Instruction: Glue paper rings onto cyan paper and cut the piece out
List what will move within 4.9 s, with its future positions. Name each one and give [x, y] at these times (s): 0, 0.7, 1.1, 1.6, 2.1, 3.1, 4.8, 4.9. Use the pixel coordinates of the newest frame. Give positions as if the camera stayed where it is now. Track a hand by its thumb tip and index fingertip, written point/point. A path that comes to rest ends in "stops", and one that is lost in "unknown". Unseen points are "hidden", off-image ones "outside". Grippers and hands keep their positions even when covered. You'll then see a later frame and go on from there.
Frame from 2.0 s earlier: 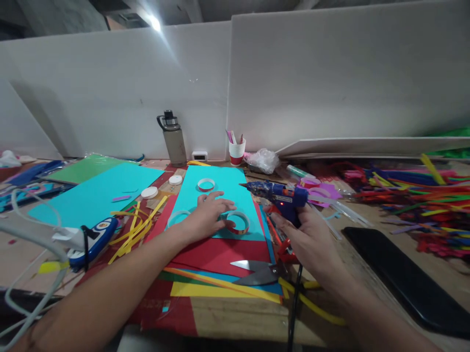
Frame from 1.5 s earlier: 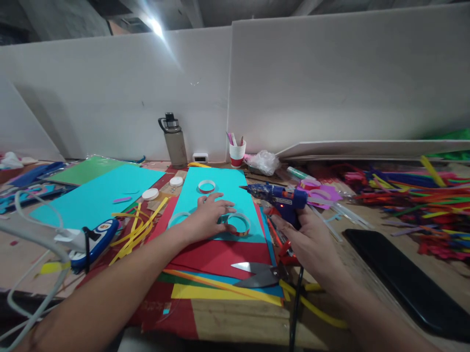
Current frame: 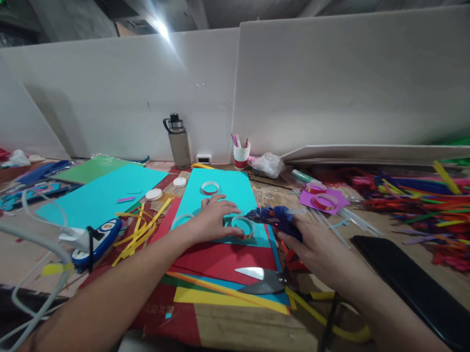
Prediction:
blue hot glue gun: [276, 217] [268, 221] [263, 221] [259, 223] [259, 224] hidden [264, 222] [264, 222]
right hand: [279, 227]/[271, 224] [273, 231]/[263, 227] [271, 231]/[264, 228] [270, 232]/[261, 229] [272, 233]/[262, 231] unknown

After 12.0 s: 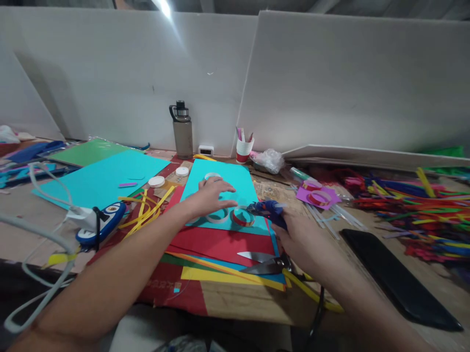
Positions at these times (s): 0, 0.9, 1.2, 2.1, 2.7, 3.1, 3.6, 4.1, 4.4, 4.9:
white and red paper ring: [213, 178] [213, 178] [212, 178] [212, 175] [200, 191] [208, 186] [229, 188] [215, 183] [203, 183] [200, 183]
left hand: [236, 205]/[235, 194] [203, 182]/[207, 180] [206, 184]/[211, 179] [209, 179]/[204, 180] [200, 186]/[197, 186] [208, 180]/[205, 181] [227, 182]/[225, 182] [214, 178]/[210, 177] [205, 180]/[199, 178] [200, 178]/[195, 180]

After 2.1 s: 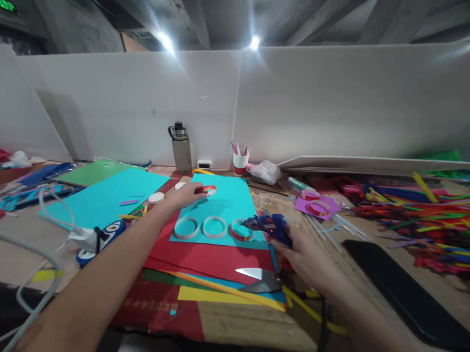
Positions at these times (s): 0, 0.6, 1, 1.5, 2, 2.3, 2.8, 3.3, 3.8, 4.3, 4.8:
white and red paper ring: [209, 190] [198, 206] [206, 201] [226, 202] [213, 197] [202, 199] [198, 199] [193, 206] stops
left hand: [208, 194]/[203, 195] [199, 201]/[196, 201] [206, 195]/[204, 195] [225, 196]/[224, 196] [212, 193]/[209, 192] [203, 195]/[198, 193] [199, 193]/[194, 195] [194, 199]/[188, 205] [195, 209]/[197, 195] [192, 202]/[196, 196] [195, 211]/[196, 198]
right hand: [271, 235]/[264, 228] [270, 235]/[265, 229] [271, 235]/[266, 231] [272, 236]/[269, 235] [272, 237]/[268, 234] [272, 235]/[268, 230] [270, 234]/[267, 229] [269, 235]/[263, 228] [268, 236]/[266, 233] [268, 236]/[264, 233] [270, 232]/[272, 240]

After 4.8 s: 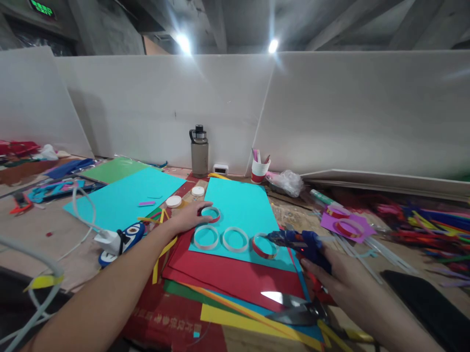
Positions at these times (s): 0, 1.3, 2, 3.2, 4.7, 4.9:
blue hot glue gun: [301, 242] [296, 243] [297, 244] [304, 237] [338, 224] [334, 224]
cyan paper sheet: [240, 214] [240, 214] [238, 217] [232, 209] [205, 199] [216, 219]
white and red paper ring: [210, 214] [189, 199] hidden hidden hidden hidden
white paper ring: [206, 238] [206, 238] [206, 238] [214, 234] [272, 233] [278, 254]
white paper ring: [235, 240] [235, 240] [235, 240] [245, 229] [263, 209] [267, 226]
red and white paper ring: [264, 246] [264, 246] [264, 246] [270, 227] [258, 195] [263, 210]
left hand: [215, 218]/[214, 204] [196, 205]/[192, 191] [208, 203]/[203, 201] [207, 184]/[203, 188] [209, 216]/[194, 232] [221, 234]/[205, 242]
right hand: [304, 253]/[304, 261] [298, 252]/[291, 249] [300, 254]/[290, 249] [306, 248]/[302, 246] [323, 238]/[317, 234] [320, 239]/[316, 230]

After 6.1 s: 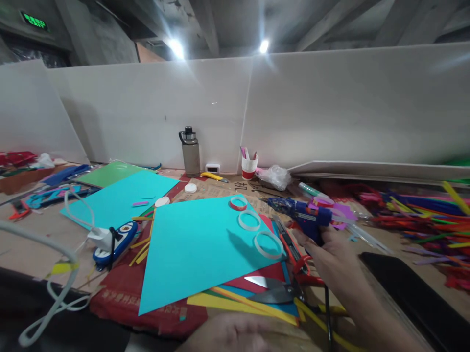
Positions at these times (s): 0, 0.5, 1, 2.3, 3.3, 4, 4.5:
blue hot glue gun: [305, 213] [304, 214] [298, 214] [296, 206] [292, 193] [289, 194] [283, 200]
cyan paper sheet: [206, 242] [209, 242] [207, 245] [225, 257] [226, 252] stops
white paper ring: [268, 245] [269, 246] [268, 245] [251, 207] stops
white paper ring: [249, 220] [249, 221] [248, 221] [229, 206] stops
red and white paper ring: [238, 202] [238, 204] [237, 203] [209, 203] hidden [213, 204] hidden
left hand: [271, 341]/[279, 339] [205, 203]/[204, 197] [211, 205]/[206, 199] [193, 225]/[181, 227] [248, 206]/[250, 192] [242, 187]/[246, 188] [250, 208]/[257, 192]
right hand: [293, 227]/[291, 214] [292, 229]/[290, 219] [291, 229]/[288, 214] [286, 220]/[284, 216] [285, 202]/[285, 198] [283, 203]/[284, 201] [280, 209]/[281, 206]

